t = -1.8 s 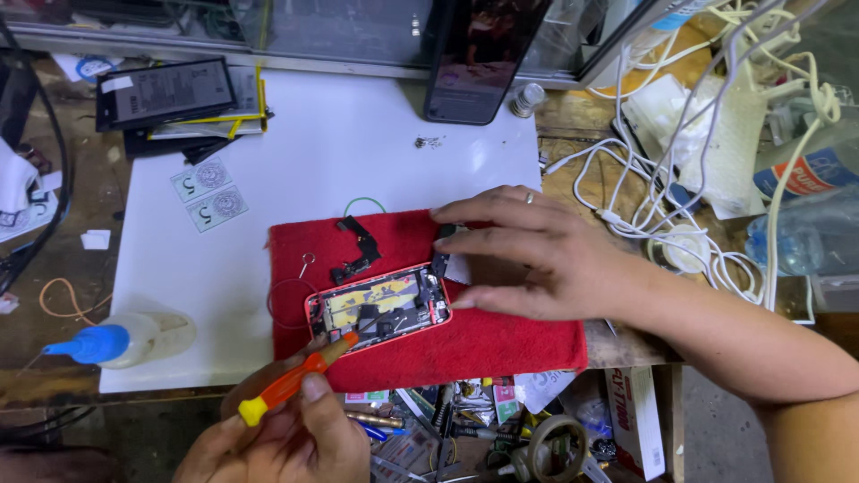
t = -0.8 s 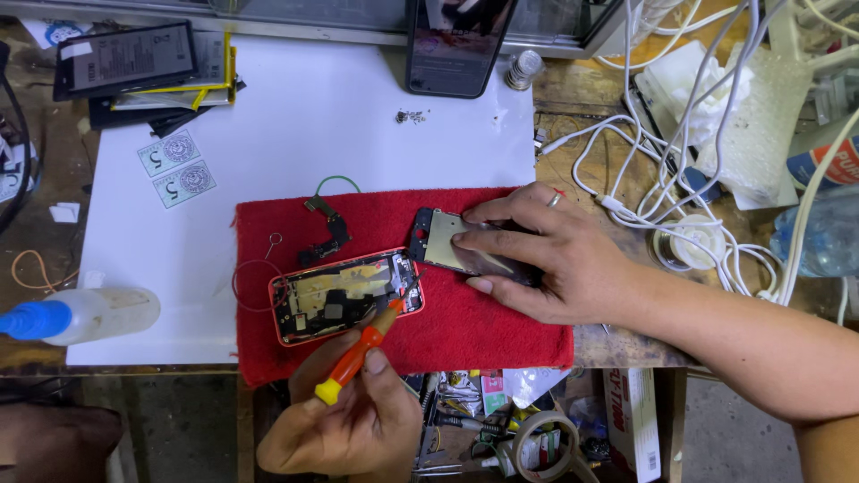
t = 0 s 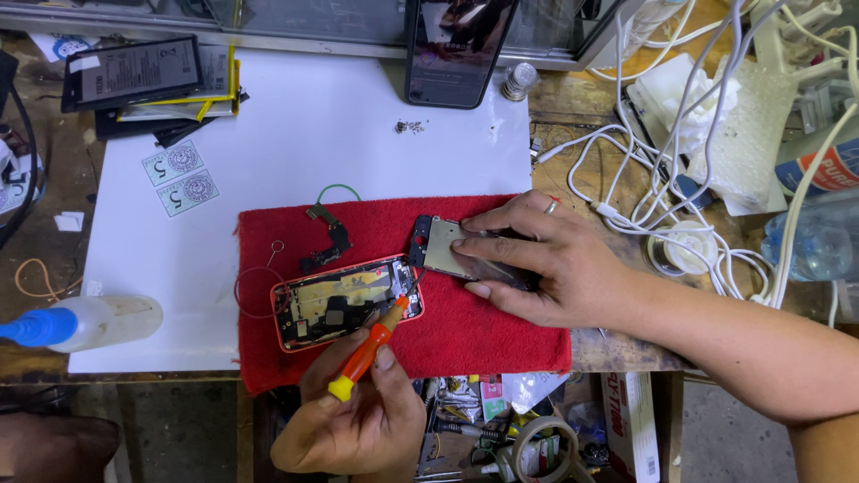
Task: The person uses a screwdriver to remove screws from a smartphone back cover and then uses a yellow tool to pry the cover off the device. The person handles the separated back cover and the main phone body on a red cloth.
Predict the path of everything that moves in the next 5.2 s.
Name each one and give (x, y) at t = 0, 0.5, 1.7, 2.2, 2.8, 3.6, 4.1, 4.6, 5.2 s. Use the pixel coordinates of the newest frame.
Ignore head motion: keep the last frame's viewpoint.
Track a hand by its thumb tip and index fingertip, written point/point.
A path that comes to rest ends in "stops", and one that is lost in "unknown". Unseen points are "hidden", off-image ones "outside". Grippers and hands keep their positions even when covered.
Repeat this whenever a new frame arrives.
orange screwdriver with yellow cap: (370, 346) (389, 347) (410, 349) (398, 347) (401, 347) (367, 374) (411, 366) (444, 338) (382, 344)
black phone screen panel with metal backing: (472, 255) (480, 252) (477, 250) (480, 254) (479, 253) (479, 256) (489, 236) (492, 227) (474, 278)
left hand: (377, 349)/(327, 380) (396, 358)/(359, 362) (419, 375)/(381, 391) (403, 380)/(371, 379) (405, 372)/(377, 376) (354, 392)/(330, 376) (426, 357)/(424, 334) (521, 330)/(495, 295) (460, 315)/(445, 311)
right hand: (483, 291)/(463, 248) (487, 290)/(469, 247) (488, 291)/(468, 245) (488, 294)/(474, 249) (489, 296)/(473, 247) (488, 291)/(472, 246) (499, 256)/(503, 235) (528, 209)/(514, 198) (550, 305)/(504, 244)

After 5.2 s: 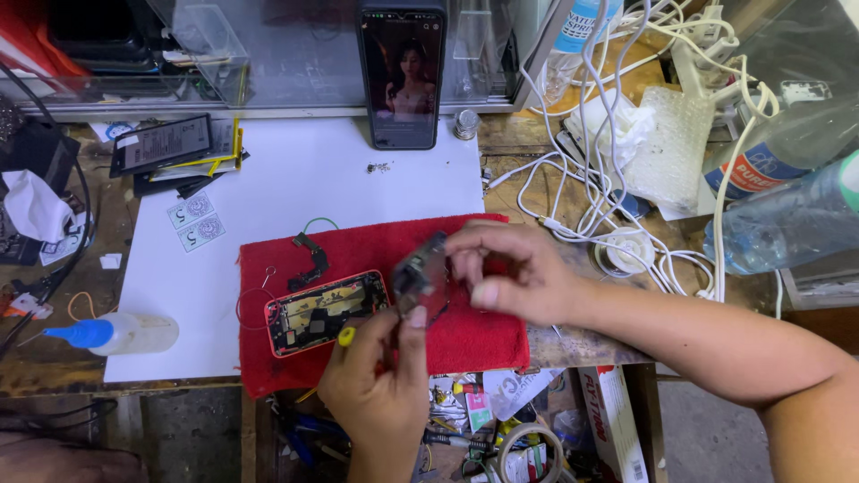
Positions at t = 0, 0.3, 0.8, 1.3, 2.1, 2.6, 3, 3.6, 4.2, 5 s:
orange screwdriver with yellow cap: (348, 338) (366, 332) (263, 355) (193, 334) (200, 340) (230, 347) (347, 330) stops
black phone screen panel with metal backing: (423, 279) (416, 271) (421, 247) (420, 257) (414, 255) (408, 256) stops
left hand: (415, 312)/(402, 310) (419, 306)/(411, 301) (256, 361)/(236, 309) (205, 328)/(136, 348) (216, 329)/(145, 362) (252, 338)/(178, 368) (363, 327)/(297, 343) stops
right hand: (481, 294)/(446, 249) (447, 348)/(426, 232) (448, 288)/(432, 219) (440, 293)/(429, 227) (431, 298)/(418, 229) (431, 303)/(421, 255) (431, 319)/(425, 288) (430, 309)/(427, 291) stops

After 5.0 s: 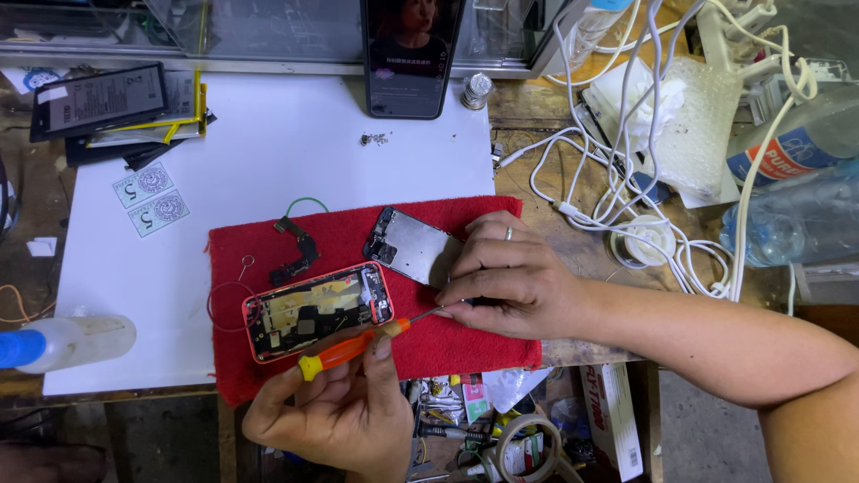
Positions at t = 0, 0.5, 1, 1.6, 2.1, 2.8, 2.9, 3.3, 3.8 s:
orange screwdriver with yellow cap: (356, 346) (356, 345) (358, 344) (357, 345) (346, 348) (350, 347) (348, 348) (370, 352) (383, 351)
left hand: (370, 334)/(298, 363) (369, 334)/(297, 363) (370, 332)/(301, 360) (371, 334)/(299, 362) (357, 337)/(290, 370) (369, 336)/(302, 367) (366, 338)/(300, 370) (392, 346)/(322, 378) (404, 342)/(336, 377)
right hand: (448, 316)/(445, 300) (448, 320)/(445, 301) (448, 318)/(446, 300) (445, 322)/(444, 296) (442, 320)/(429, 248) (463, 321)/(438, 243) (463, 314)/(443, 242) (462, 314)/(454, 253) (461, 315)/(452, 253)

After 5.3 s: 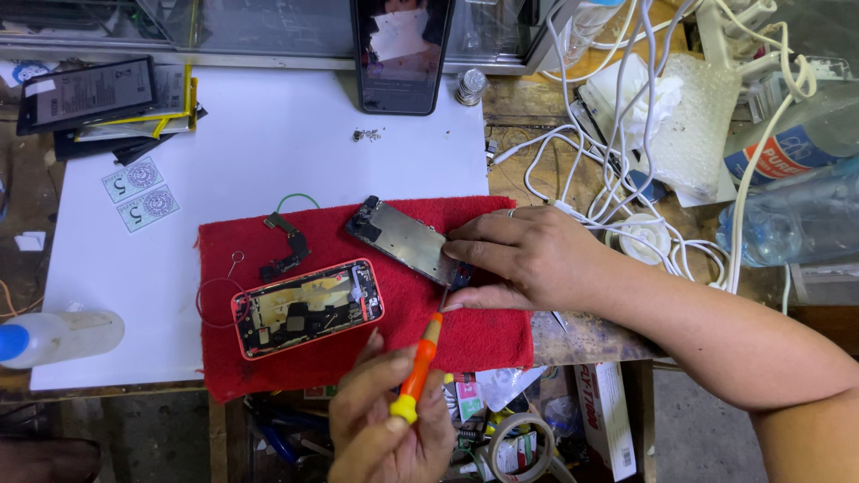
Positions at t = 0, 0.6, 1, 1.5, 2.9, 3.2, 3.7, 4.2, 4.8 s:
orange screwdriver with yellow cap: (421, 364) (428, 365) (431, 363) (422, 360) (143, 387) (156, 373) (164, 369) (175, 368) (173, 368)
black phone screen panel with metal backing: (409, 244) (409, 244) (410, 245) (406, 244) (386, 252) (372, 254) (373, 249) stops
left hand: (434, 380)/(386, 405) (440, 388)/(407, 381) (444, 388)/(403, 414) (436, 381)/(387, 410) (160, 367)/(75, 431) (161, 357)/(94, 405) (175, 357)/(101, 404) (204, 349)/(118, 407) (190, 354)/(114, 411)
right hand: (460, 312)/(450, 251) (460, 309)/(450, 251) (458, 308)/(451, 251) (459, 307)/(450, 250) (452, 304)/(447, 248) (446, 298)/(442, 243) (452, 296)/(442, 235) stops

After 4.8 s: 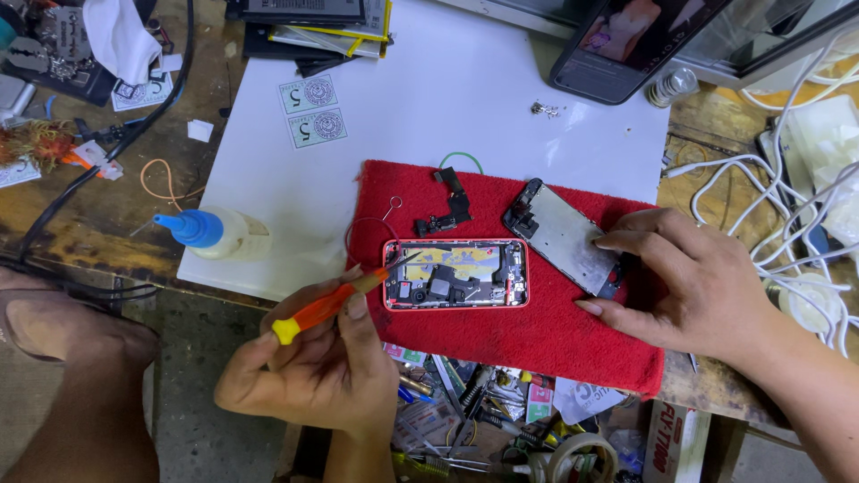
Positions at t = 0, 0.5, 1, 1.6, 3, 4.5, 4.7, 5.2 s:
orange screwdriver with yellow cap: (331, 302) (327, 304) (396, 311) (359, 280) (391, 275) (508, 324) stops
black phone screen panel with metal backing: (565, 239) (565, 242) (548, 235) stops
left hand: (347, 293)/(276, 329) (339, 294)/(260, 323) (418, 309)/(338, 324) (382, 276)/(298, 292) (405, 279)/(316, 275) (520, 320)/(459, 322) stops
right hand: (594, 308)/(607, 241) (592, 311)/(607, 242) (553, 299)/(557, 260) (513, 276)/(500, 243) (519, 292)/(514, 247) (589, 329)/(604, 298) (587, 327)/(602, 299) (593, 321)/(601, 298)

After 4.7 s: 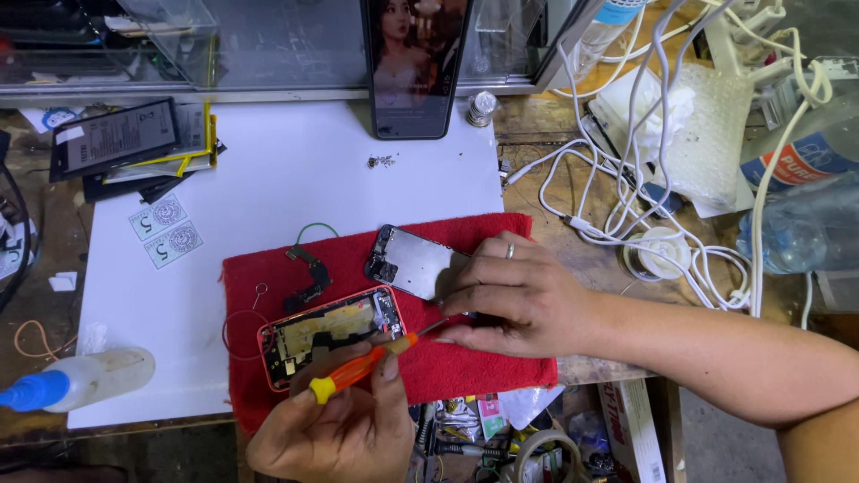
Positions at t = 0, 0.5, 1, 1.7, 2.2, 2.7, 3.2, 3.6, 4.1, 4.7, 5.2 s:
orange screwdriver with yellow cap: (365, 364) (367, 360) (368, 360) (367, 361) (368, 359) (337, 370) (330, 375) (330, 364) (328, 366) (340, 362) (341, 361)
left hand: (383, 353)/(307, 378) (386, 352)/(308, 376) (389, 353)/(312, 374) (387, 353)/(312, 376) (387, 352)/(312, 375) (342, 362)/(270, 403) (344, 366)/(275, 401) (347, 351)/(282, 397) (350, 349)/(286, 399) (360, 357)/(293, 405) (356, 371)/(299, 397)
right hand: (449, 339)/(448, 311) (452, 332)/(449, 310) (450, 330)/(449, 314) (451, 333)/(448, 315) (450, 345)/(447, 307) (444, 317)/(435, 249) (453, 298)/(439, 252) stops

